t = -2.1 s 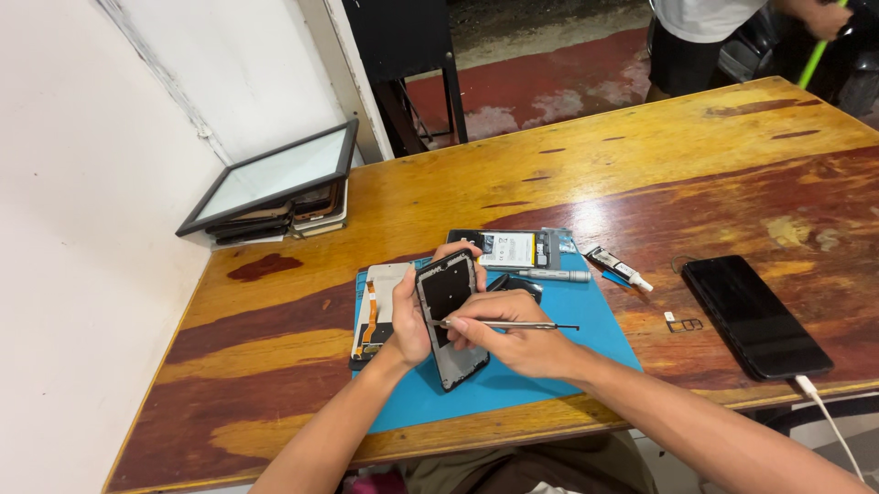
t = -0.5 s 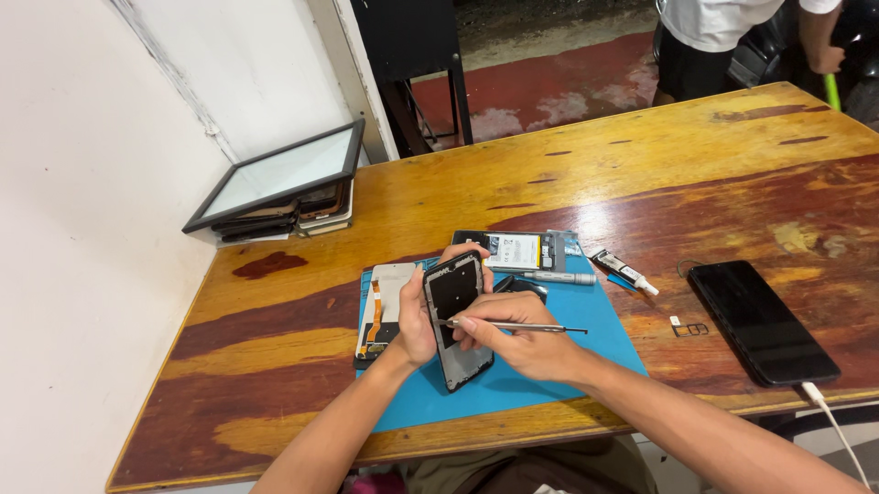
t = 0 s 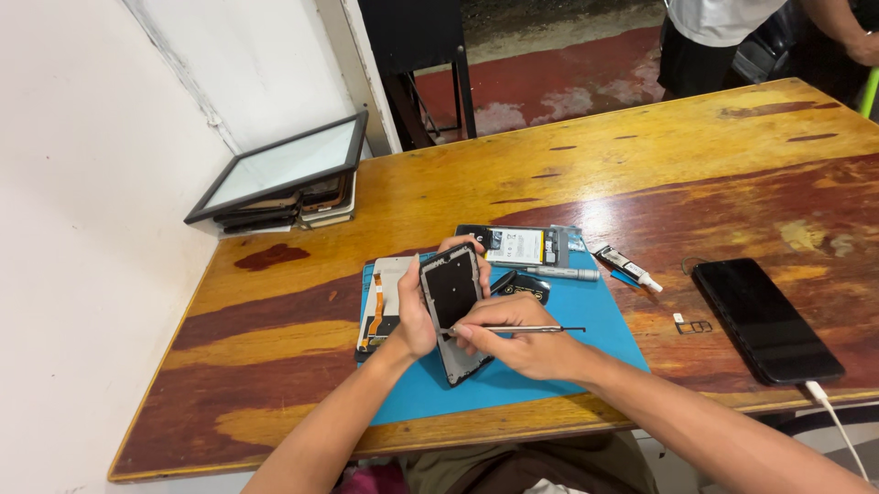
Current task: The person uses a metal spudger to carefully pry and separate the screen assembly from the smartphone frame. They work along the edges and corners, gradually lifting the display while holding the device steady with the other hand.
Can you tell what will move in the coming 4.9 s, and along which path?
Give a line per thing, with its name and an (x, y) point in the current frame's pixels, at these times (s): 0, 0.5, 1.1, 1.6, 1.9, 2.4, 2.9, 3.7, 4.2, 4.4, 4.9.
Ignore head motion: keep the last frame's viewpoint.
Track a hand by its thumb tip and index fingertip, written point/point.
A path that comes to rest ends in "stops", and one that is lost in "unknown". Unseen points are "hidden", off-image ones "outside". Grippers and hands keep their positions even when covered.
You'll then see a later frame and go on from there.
metal spudger: (514, 329) (502, 348) (526, 344) (543, 335) (541, 337) (540, 335) (535, 336) (541, 336) (529, 338) (529, 338) (515, 343)
left hand: (412, 253)/(479, 251) (411, 244)/(477, 245) (408, 241)/(494, 261) (411, 244)/(490, 266) stops
right hand: (467, 333)/(459, 340) (460, 364)/(456, 368) (506, 368)/(493, 361) (520, 363)/(504, 359) (518, 364)/(504, 360) (520, 362)/(503, 356) (516, 361)/(499, 357) (513, 362)/(501, 360) (507, 368)/(494, 359) (505, 368)/(493, 357) (494, 372)/(481, 362)

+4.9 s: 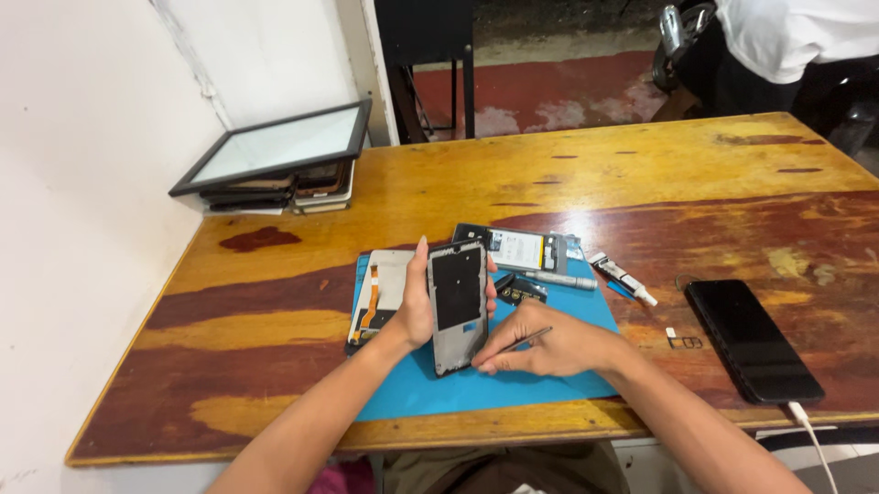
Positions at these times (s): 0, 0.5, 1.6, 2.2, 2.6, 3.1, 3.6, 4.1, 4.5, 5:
metal spudger: (512, 346) (516, 343) (535, 335) (532, 331) (531, 330) (527, 322) stops
left hand: (418, 236)/(490, 267) (411, 239)/(486, 268) (411, 234)/(478, 266) (414, 240)/(461, 260) (413, 241)/(461, 258) (415, 240)/(463, 258) (416, 241)/(463, 259) (418, 244)/(463, 261) (413, 244)/(456, 261) (411, 243)/(455, 261)
right hand: (490, 373)/(477, 362) (494, 372)/(481, 362) (509, 363)/(495, 357) (511, 352)/(490, 346) (509, 350)/(491, 346) (505, 344)/(490, 340) (500, 337)/(503, 349) (495, 338)/(505, 350) (503, 345)/(506, 353) (502, 345)/(504, 351)

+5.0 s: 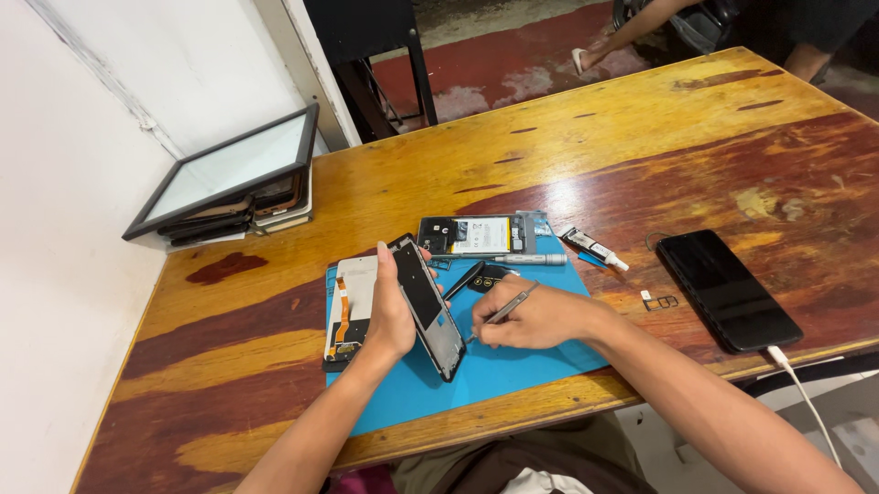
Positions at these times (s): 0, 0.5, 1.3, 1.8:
metal spudger: (501, 313) (502, 309) (504, 284) (505, 273)
left hand: (376, 250)/(427, 258) (378, 248)/(428, 257) (385, 251)/(435, 256) (394, 249)/(438, 254)
right hand: (485, 337)/(489, 341) (481, 331)/(488, 337) (463, 287)/(472, 294) (462, 275)/(473, 285)

